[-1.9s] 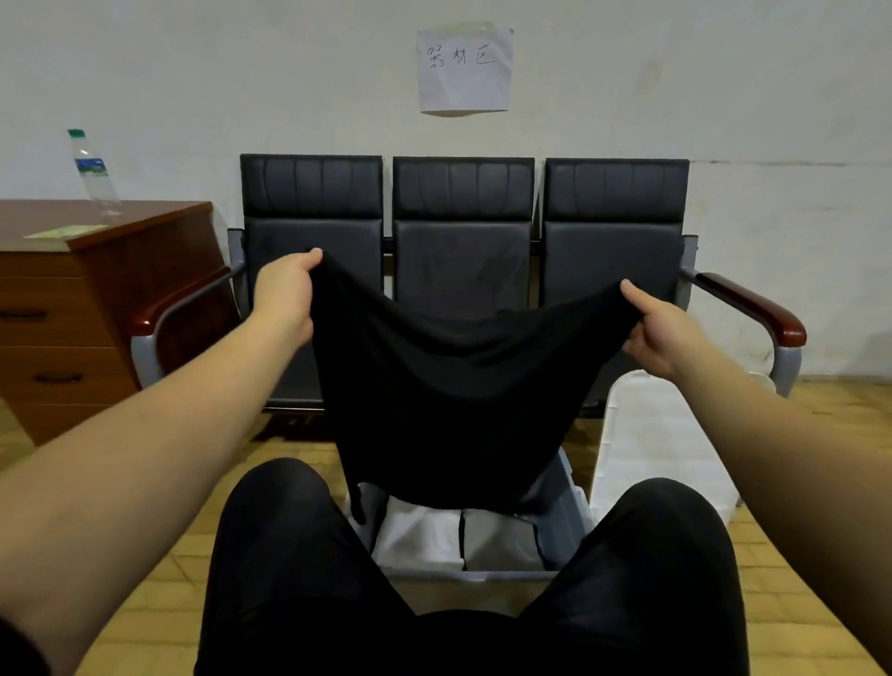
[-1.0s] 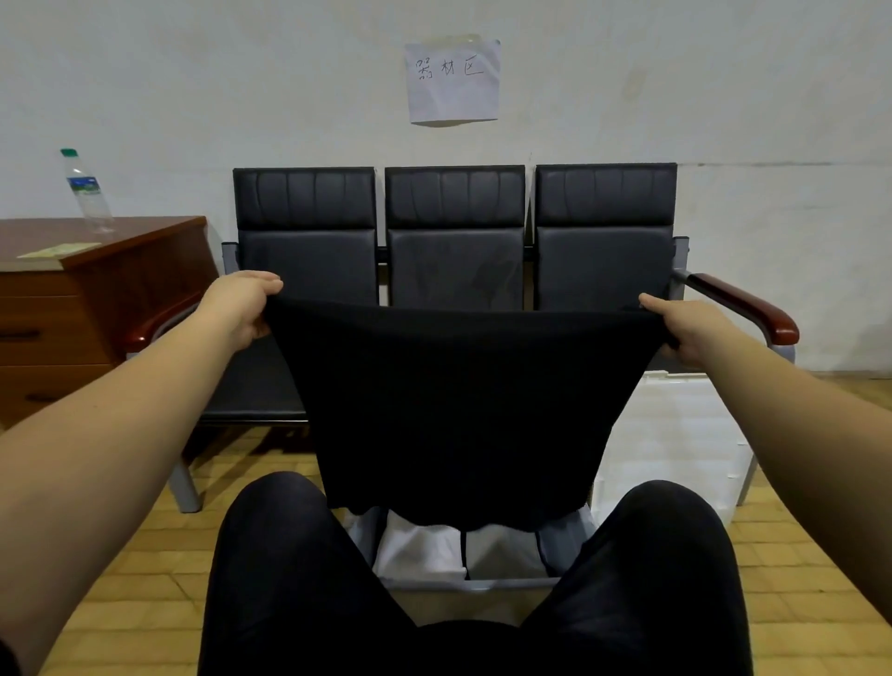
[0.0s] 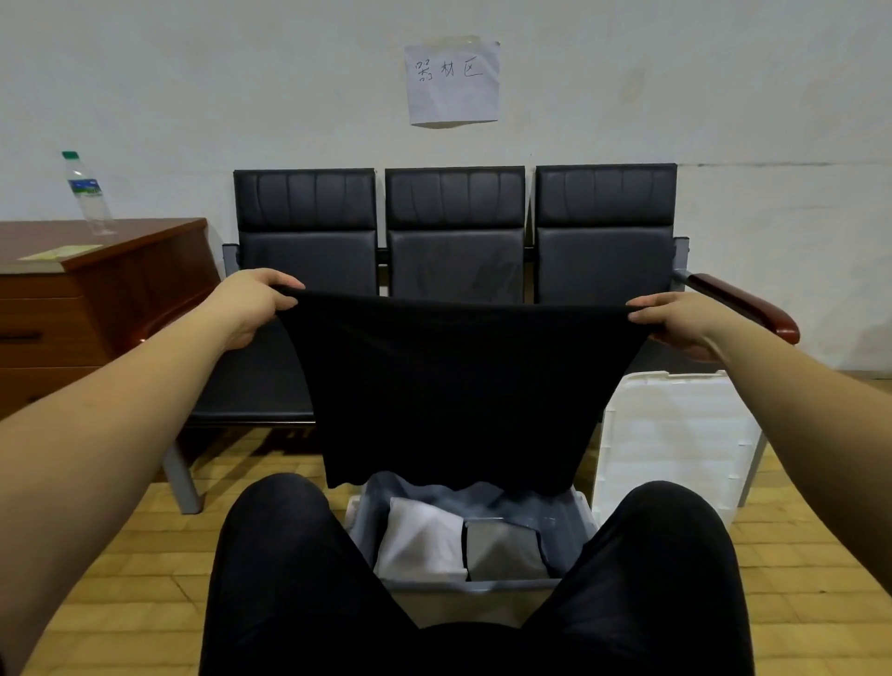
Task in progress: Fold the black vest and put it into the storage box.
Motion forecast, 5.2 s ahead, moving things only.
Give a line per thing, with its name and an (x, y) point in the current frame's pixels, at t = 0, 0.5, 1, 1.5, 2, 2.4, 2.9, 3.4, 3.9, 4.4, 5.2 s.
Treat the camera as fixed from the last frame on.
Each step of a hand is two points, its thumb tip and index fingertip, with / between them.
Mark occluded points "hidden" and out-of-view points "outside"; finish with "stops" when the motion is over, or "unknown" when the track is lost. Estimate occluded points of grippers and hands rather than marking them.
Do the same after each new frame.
black vest: (460, 390) (462, 373) (453, 385) (465, 462) (469, 427) (453, 431) (445, 466) (448, 414) (498, 382) (454, 382) (451, 350)
left hand: (287, 307)/(304, 293) (283, 278)/(279, 278) (271, 256)/(274, 251) (400, 222)/(408, 222) (466, 244)/(483, 236) (471, 248)/(482, 228) (455, 289)/(483, 289) (455, 289)/(459, 323) (403, 369)/(395, 371) (380, 289)/(382, 284) (387, 255)/(388, 257)
right hand: (633, 319)/(623, 310) (650, 290)/(647, 288) (640, 268)/(627, 262) (546, 217)/(528, 222) (471, 257)/(469, 247) (458, 258)/(456, 250) (445, 296)/(456, 285) (465, 254)/(485, 253) (550, 260)/(567, 263) (565, 310)/(555, 302) (560, 267)/(556, 271)

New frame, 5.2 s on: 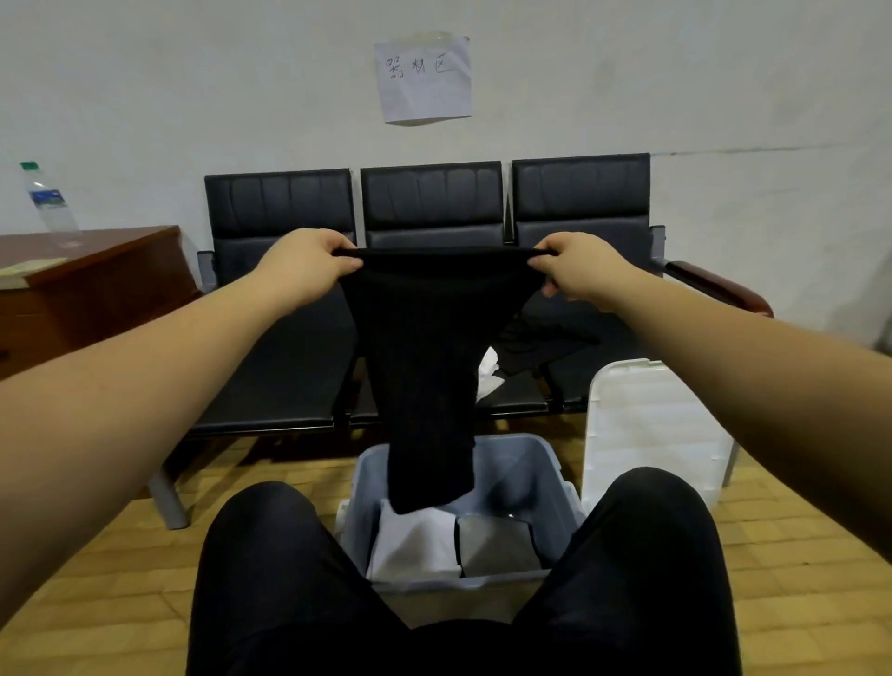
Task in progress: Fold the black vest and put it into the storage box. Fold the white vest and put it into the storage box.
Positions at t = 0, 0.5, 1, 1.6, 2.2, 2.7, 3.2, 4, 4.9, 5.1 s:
black vest: (429, 348) (451, 357) (445, 352) (443, 331) (444, 377) (444, 388) (444, 392) (475, 531) (499, 546) (501, 550)
left hand: (359, 256)/(360, 258) (369, 264)/(371, 263) (380, 280)/(388, 274) (397, 275)/(404, 269) (402, 356)/(414, 350) (406, 394)/(402, 397) (413, 399)/(409, 402) (434, 507)/(433, 514) (465, 554)/(470, 558) (469, 566)/(465, 569)
right hand: (534, 260)/(531, 264) (541, 263)/(530, 258) (521, 280)/(513, 280) (492, 271)/(487, 272) (491, 363)/(486, 361) (489, 390)/(495, 398) (481, 405)/(483, 409) (528, 514)/(524, 522) (549, 562)/(548, 571) (548, 568)/(550, 579)

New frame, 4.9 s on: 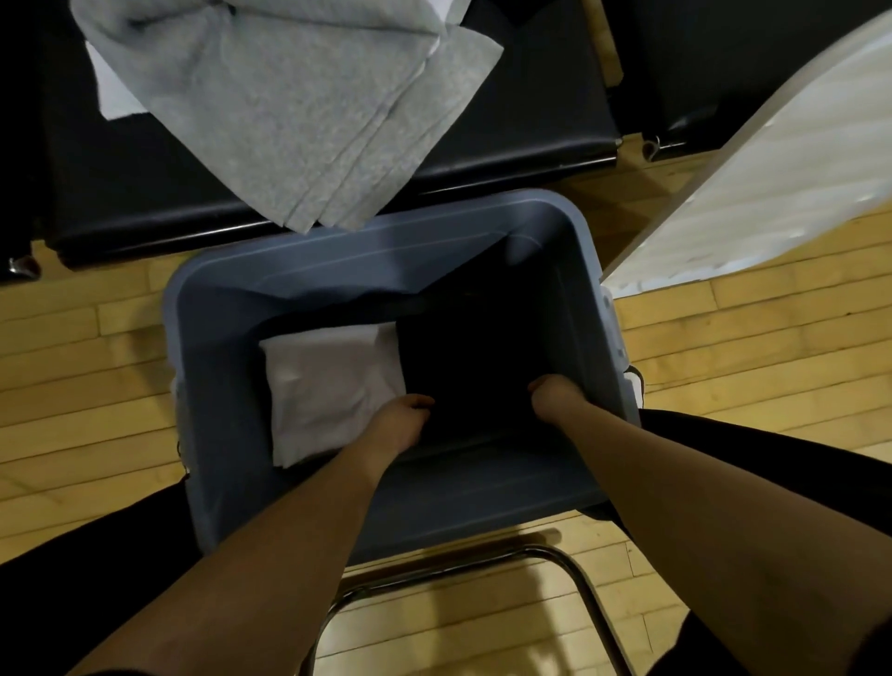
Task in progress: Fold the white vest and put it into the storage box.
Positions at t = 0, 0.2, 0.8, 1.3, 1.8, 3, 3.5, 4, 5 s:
left hand: (423, 413)/(430, 404) (430, 429)/(424, 413) (395, 381)/(404, 386) (243, 115)/(263, 116) outside unknown
right hand: (545, 395)/(540, 395) (543, 403)/(542, 405) (460, 361)/(453, 351) (417, 88)/(407, 68) outside unknown

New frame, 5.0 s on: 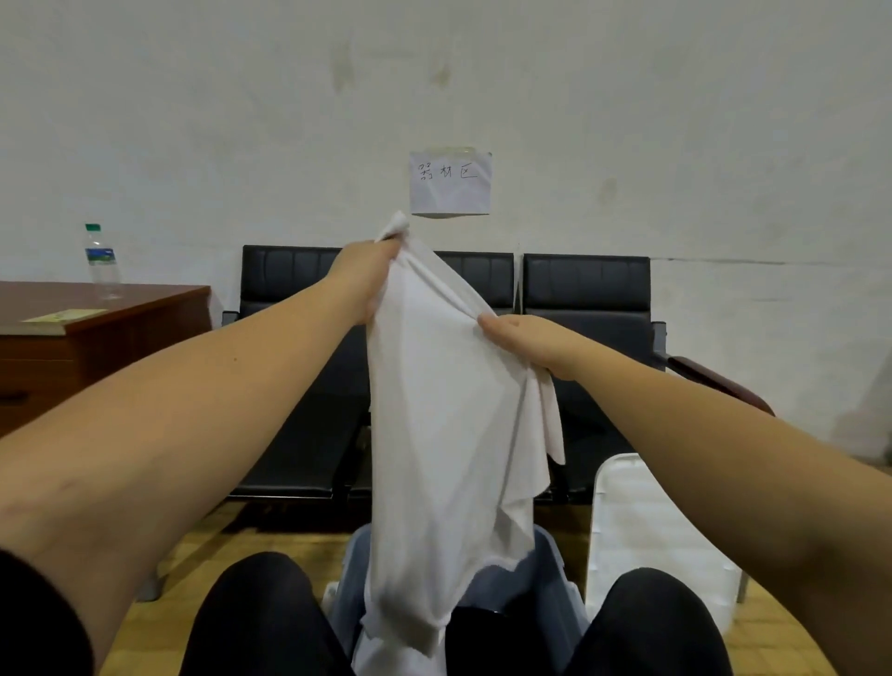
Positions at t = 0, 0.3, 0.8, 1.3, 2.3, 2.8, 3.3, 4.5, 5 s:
white vest: (446, 439) (454, 460) (411, 445) (428, 507) (433, 476) (423, 467) (423, 489) (426, 521) (421, 504)
left hand: (403, 236)/(395, 255) (389, 234)/(386, 260) (358, 232)/(357, 261) (411, 277)/(399, 288) (451, 305)/(447, 313) (413, 290)/(402, 300) (404, 301)/(393, 312) (429, 399)/(426, 413) (389, 364)/(386, 382)
right hand: (474, 317)/(476, 336) (504, 414)/(510, 409) (549, 445)/(555, 448) (487, 333)/(486, 343) (453, 489)/(458, 467) (486, 513)/(485, 513) (488, 500)/(480, 494) (453, 520)/(440, 494) (503, 513)/(493, 509)

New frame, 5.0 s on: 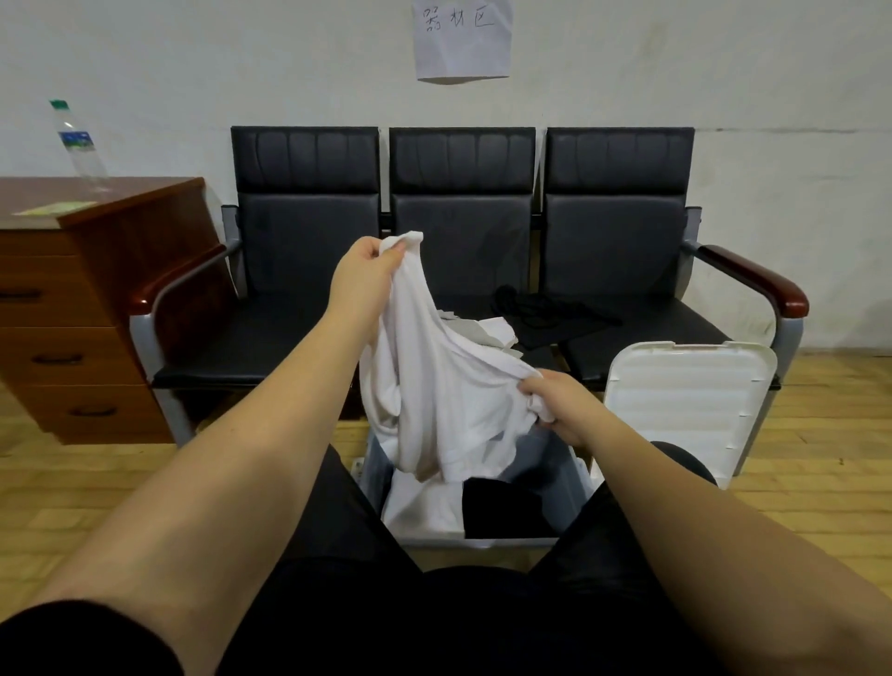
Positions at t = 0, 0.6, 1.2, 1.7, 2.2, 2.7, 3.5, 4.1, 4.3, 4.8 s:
white vest: (439, 383) (474, 392) (488, 403) (452, 393) (454, 381) (438, 373) (457, 380) (448, 378) (453, 380) (464, 379)
left hand: (400, 238)/(398, 259) (444, 326)/(441, 343) (423, 325)/(444, 322) (423, 229)/(434, 231) (431, 212)/(441, 214) (419, 199)/(427, 198) (381, 204)/(382, 193) (375, 197)/(381, 190) (377, 194)/(380, 188) (401, 198)/(388, 192)
right hand: (521, 392)/(511, 388) (483, 275)/(482, 273) (514, 285)/(522, 280) (541, 345)/(533, 359) (522, 386)/(505, 375) (470, 343)/(455, 365) (541, 233)/(538, 205) (531, 245)/(528, 212) (534, 223)/(535, 222) (537, 186)/(547, 193)

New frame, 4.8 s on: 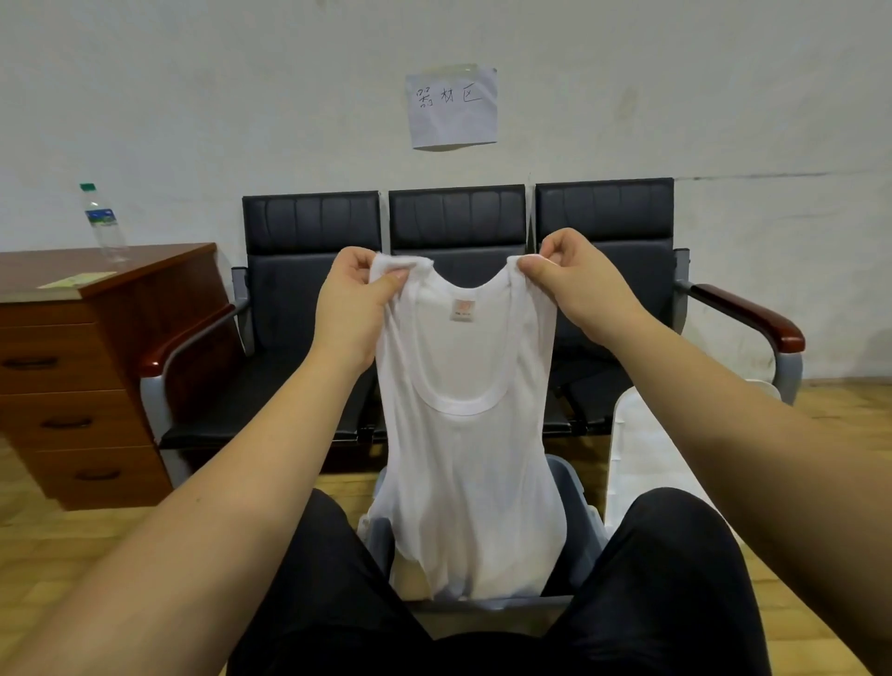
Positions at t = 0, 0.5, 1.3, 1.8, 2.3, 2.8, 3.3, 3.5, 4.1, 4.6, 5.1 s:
white vest: (466, 435) (464, 436) (459, 443) (450, 444) (453, 456) (472, 440) (490, 483) (498, 486) (478, 490) (473, 462) (478, 440)
left hand: (399, 268)/(387, 264) (402, 263)/(412, 256) (448, 270)/(460, 261) (405, 260)/(409, 248) (379, 257)/(382, 247) (448, 277)/(444, 273) (461, 396)/(475, 420) (482, 462)/(476, 460) (403, 406)/(417, 413) (325, 323)/(323, 328) (310, 334)/(310, 339)
right hand: (523, 253)/(533, 257) (508, 262)/(505, 267) (483, 364)/(468, 347) (492, 459)/(503, 464) (535, 416)/(527, 421) (459, 458)/(450, 455) (504, 399)/(480, 395) (509, 392)/(484, 389) (543, 379)/(518, 385) (631, 362)/(622, 365) (640, 346)/(639, 361)

